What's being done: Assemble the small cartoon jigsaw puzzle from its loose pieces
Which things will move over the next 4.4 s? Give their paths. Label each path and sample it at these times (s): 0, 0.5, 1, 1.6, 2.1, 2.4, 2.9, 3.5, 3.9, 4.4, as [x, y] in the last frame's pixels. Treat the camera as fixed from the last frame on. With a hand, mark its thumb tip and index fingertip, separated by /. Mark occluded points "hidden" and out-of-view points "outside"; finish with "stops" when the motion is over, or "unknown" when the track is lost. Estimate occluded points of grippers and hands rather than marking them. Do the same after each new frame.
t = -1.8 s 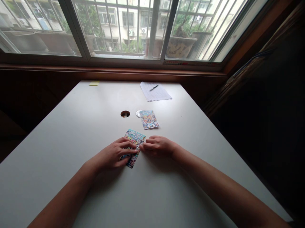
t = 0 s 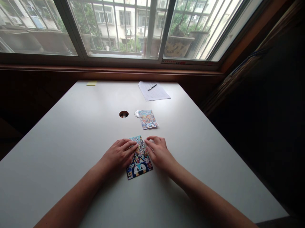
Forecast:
right hand: [148, 147]/[143, 142] [147, 146]/[139, 142] [150, 143]/[144, 141] [146, 145]/[140, 143] [149, 145]/[143, 142] [148, 144]/[144, 142] [143, 141]/[145, 145] stops

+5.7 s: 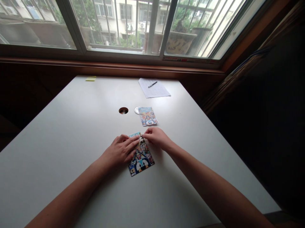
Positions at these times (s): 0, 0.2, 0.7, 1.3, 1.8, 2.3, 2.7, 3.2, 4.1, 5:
small colorful jigsaw piece: [143, 136] [147, 136] hidden hidden hidden hidden hidden hidden [152, 145] [152, 145]
left hand: [135, 151]/[141, 141] [135, 151]/[141, 141] [134, 151]/[140, 145] [134, 153]/[143, 149] stops
right hand: [144, 137]/[145, 139] [148, 135]/[149, 138] [147, 142]/[146, 141] [145, 143]/[145, 144] [145, 144]/[146, 147] [146, 144]/[146, 145] [149, 141]/[150, 142] [147, 145]/[146, 146] [144, 139]/[146, 142] [143, 137]/[147, 139]

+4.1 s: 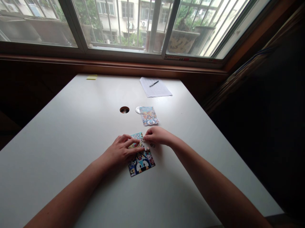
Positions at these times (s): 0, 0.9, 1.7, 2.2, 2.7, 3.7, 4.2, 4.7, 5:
right hand: [145, 139]/[147, 142] [144, 137]/[148, 138] [143, 138]/[146, 138] [148, 148]/[151, 148] [149, 148]/[148, 148] [154, 147]/[151, 145] [156, 148]/[153, 145] [156, 148]/[154, 148] [153, 146]/[152, 146]

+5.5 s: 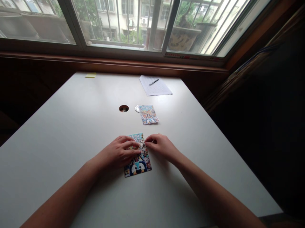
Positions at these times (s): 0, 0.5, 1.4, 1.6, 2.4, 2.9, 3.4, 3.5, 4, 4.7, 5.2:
small colorful jigsaw piece: hidden hidden hidden hidden [150, 137] [150, 137] [151, 142] [151, 142] [150, 144] stops
right hand: [147, 144]/[144, 145] [148, 145]/[144, 146] [145, 141]/[145, 140] [144, 142]/[145, 141] [153, 135]/[151, 136] [152, 141]/[148, 137] [151, 146]/[150, 143] [151, 145]/[149, 142] [152, 146]/[148, 142] [154, 146]/[148, 142] [151, 146]/[148, 144]

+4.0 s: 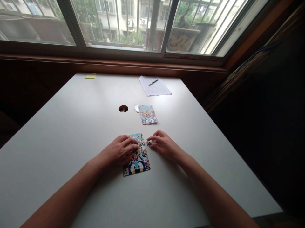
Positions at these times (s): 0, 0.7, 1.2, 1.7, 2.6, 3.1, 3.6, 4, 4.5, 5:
left hand: [133, 153]/[139, 149] [134, 152]/[139, 150] [134, 152]/[139, 149] [135, 153]/[141, 149] [136, 154]/[144, 150] [135, 154]/[144, 150] [133, 151]/[139, 148] [124, 140]/[129, 135] [118, 133]/[121, 128] [114, 130]/[116, 127]
right hand: [151, 146]/[147, 142] [153, 146]/[148, 142] [151, 146]/[147, 144] [149, 144]/[147, 144] [149, 144]/[148, 144] [149, 144]/[148, 145] [154, 145]/[151, 145] [151, 148]/[152, 148] [152, 162]/[156, 155] [154, 172]/[161, 162]

